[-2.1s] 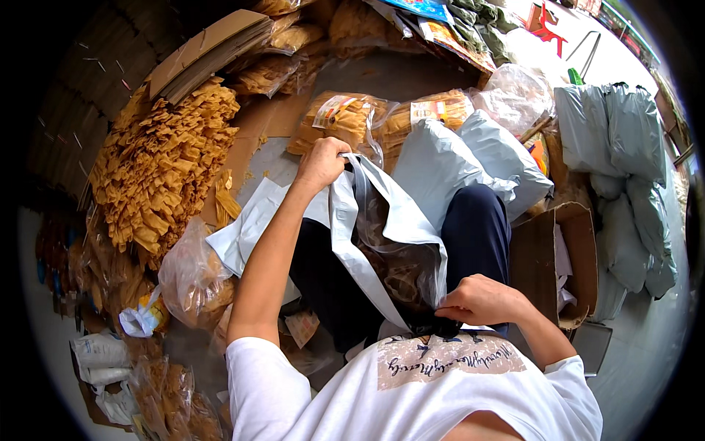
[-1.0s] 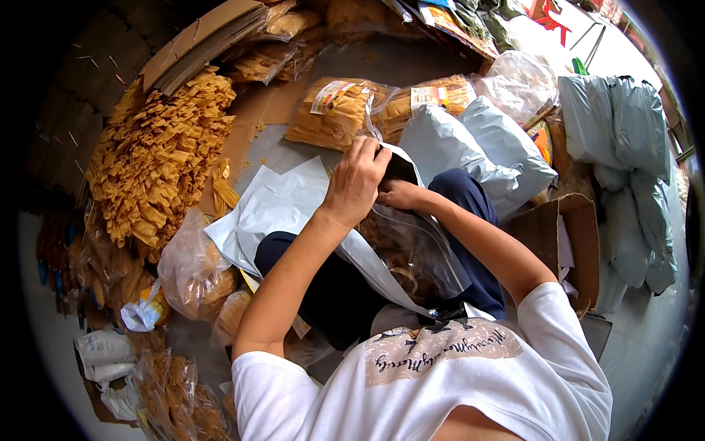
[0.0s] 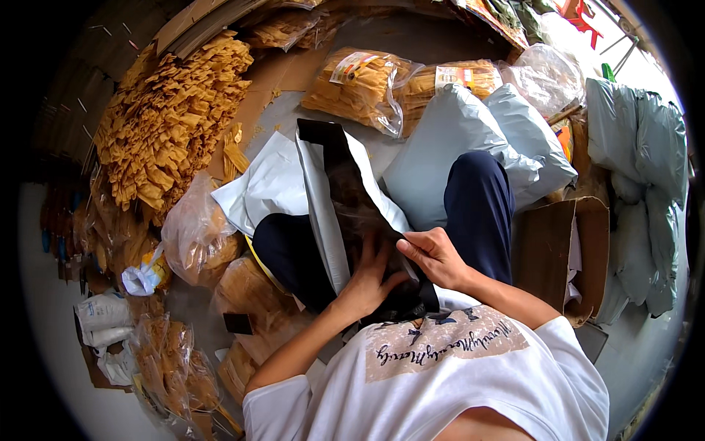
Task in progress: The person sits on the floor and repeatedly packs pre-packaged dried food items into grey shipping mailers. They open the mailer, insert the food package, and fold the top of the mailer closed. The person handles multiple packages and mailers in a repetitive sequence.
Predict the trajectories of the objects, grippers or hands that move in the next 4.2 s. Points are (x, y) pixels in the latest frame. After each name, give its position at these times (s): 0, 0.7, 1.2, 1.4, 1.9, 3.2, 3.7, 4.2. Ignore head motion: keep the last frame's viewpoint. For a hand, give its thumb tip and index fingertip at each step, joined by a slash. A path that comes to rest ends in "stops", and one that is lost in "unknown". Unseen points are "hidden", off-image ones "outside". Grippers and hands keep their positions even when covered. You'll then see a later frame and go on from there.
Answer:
grey plastic shipping mailer: (358, 220) (348, 214) (339, 221) (343, 216) (365, 212) (448, 231) (473, 250) (441, 252)
clear bag of dried tofu sticks: (358, 220) (346, 216) (329, 210) (341, 219) hidden hidden hidden hidden
left hand: (404, 279)/(388, 234) (335, 241)/(310, 194) (270, 205)/(271, 198) (255, 183)/(260, 173) (308, 163)/(311, 153) (298, 281)/(300, 268) (243, 280)/(247, 229) (385, 369)/(402, 354)
right hand: (399, 242)/(420, 252) (390, 264)/(375, 236) (381, 266)/(363, 252) (438, 261)/(417, 222) (415, 274)/(420, 280) (551, 350)/(532, 328) (579, 359)/(568, 342) (588, 342)/(567, 321)

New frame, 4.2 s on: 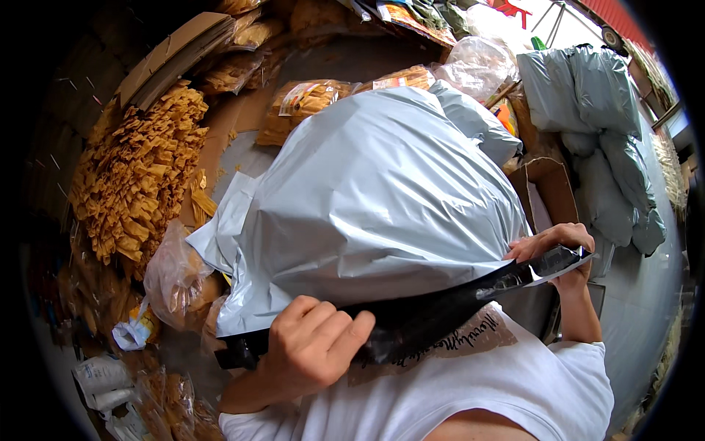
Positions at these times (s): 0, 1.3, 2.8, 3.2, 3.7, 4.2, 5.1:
grey plastic shipping mailer: (374, 209) (382, 180) (365, 199) (366, 194) (364, 186) (367, 188) (373, 184)
left hand: (354, 337)/(364, 315) (370, 280)/(365, 277) (309, 329)/(311, 326) (290, 299)/(292, 294) (299, 299)/(300, 299) (317, 312)/(314, 299) (317, 266)/(312, 261)
right hand: (557, 261)/(531, 254) (486, 289)/(479, 280) (488, 246)/(488, 243) (489, 244)/(487, 239) (490, 246)/(488, 241) (491, 250)/(490, 246) (492, 248)/(495, 248)

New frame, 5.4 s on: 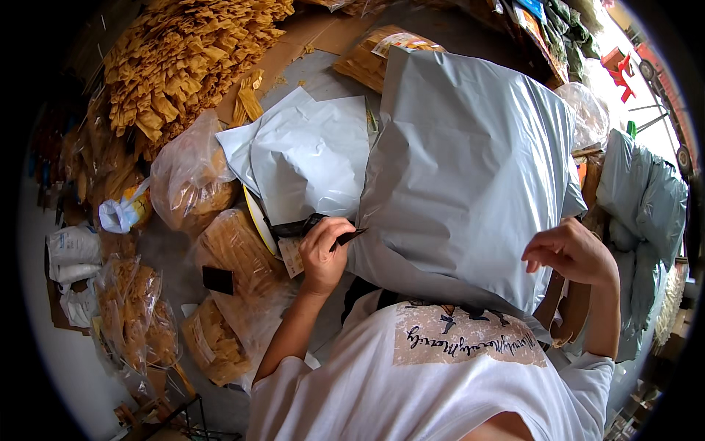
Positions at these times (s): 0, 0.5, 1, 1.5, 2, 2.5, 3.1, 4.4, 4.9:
grey plastic shipping mailer: (468, 182) (471, 175) (475, 177) (472, 191) (469, 188) (484, 197) (467, 179) (562, 154) (556, 152)
left hand: (347, 230)/(348, 230) (341, 235)/(343, 238) (336, 249)/(312, 250) (317, 244)/(295, 236) (317, 237)/(297, 233) (310, 220)/(291, 222) (342, 211)/(339, 214) (534, 111)/(500, 78) (468, 144)/(466, 142)
right hand: (536, 254)/(532, 258) (365, 227)/(369, 225) (419, 196)/(421, 199) (662, 338)/(662, 332) (558, 322)/(564, 305) (540, 325)/(545, 322) (518, 282)/(520, 290) (619, 212)/(630, 199) (606, 208)/(613, 197)

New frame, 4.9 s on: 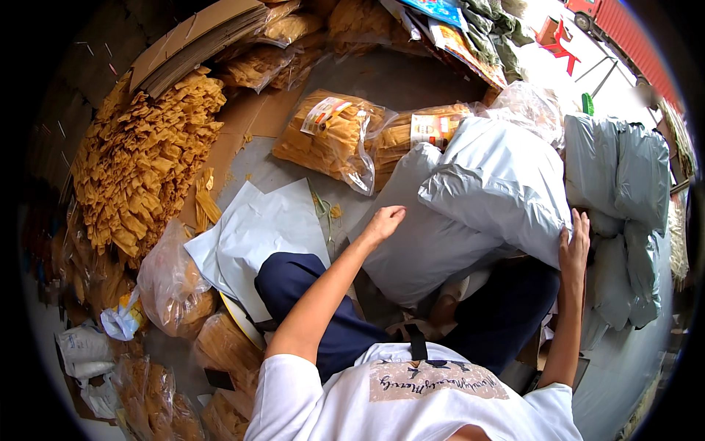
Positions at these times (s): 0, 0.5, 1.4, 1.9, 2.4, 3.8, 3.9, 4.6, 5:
grey plastic shipping mailer: (501, 185) (536, 240) stops
clear bag of dried tofu sticks: (333, 135) (333, 135) (356, 144) (366, 288) (403, 258) (403, 255) (404, 254) (402, 259) (409, 317)
grey plastic shipping mailer: (268, 234) (268, 234) (268, 234) (268, 234) (268, 234) (288, 267) (288, 264) (258, 250) (259, 104)
left hand: (405, 212)/(405, 207) (360, 197)/(361, 201) (252, 29)/(266, 47) (267, 406)/(274, 405) (294, 335)/(297, 330) (288, 323)/(289, 323) (285, 315)/(287, 316) (144, 239)/(152, 221) unknown
right hand: (569, 226)/(576, 210) (504, 246)/(494, 230) (479, 181)/(528, 146) (556, 204)/(549, 202) (474, 370)/(468, 367) (468, 373)/(464, 369) (468, 374)/(465, 369) (490, 402)/(480, 377) (424, 339)/(437, 227)

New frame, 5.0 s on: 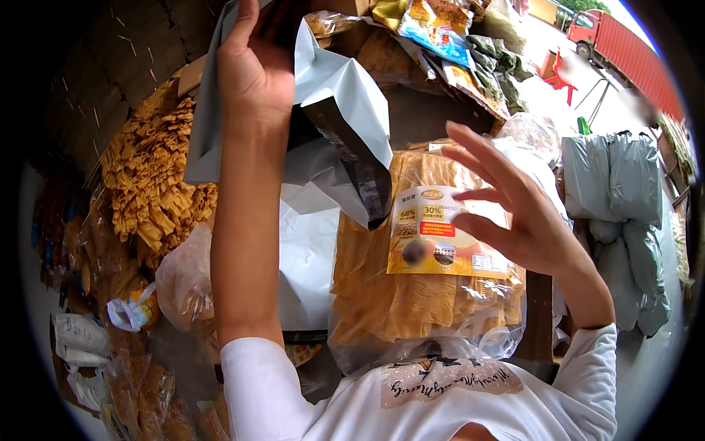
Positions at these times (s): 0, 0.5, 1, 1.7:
grey plastic shipping mailer: (314, 116) (408, 141) (425, 181) (413, 139)
left hand: (239, 2)/outside (363, 24)/(370, 32) (294, 154)/(309, 111) (298, 139)/(303, 131)
right hand: (460, 221)/(458, 131) (466, 115)/(491, 51) (519, 146)/(505, 125) (494, 134)/(488, 125)

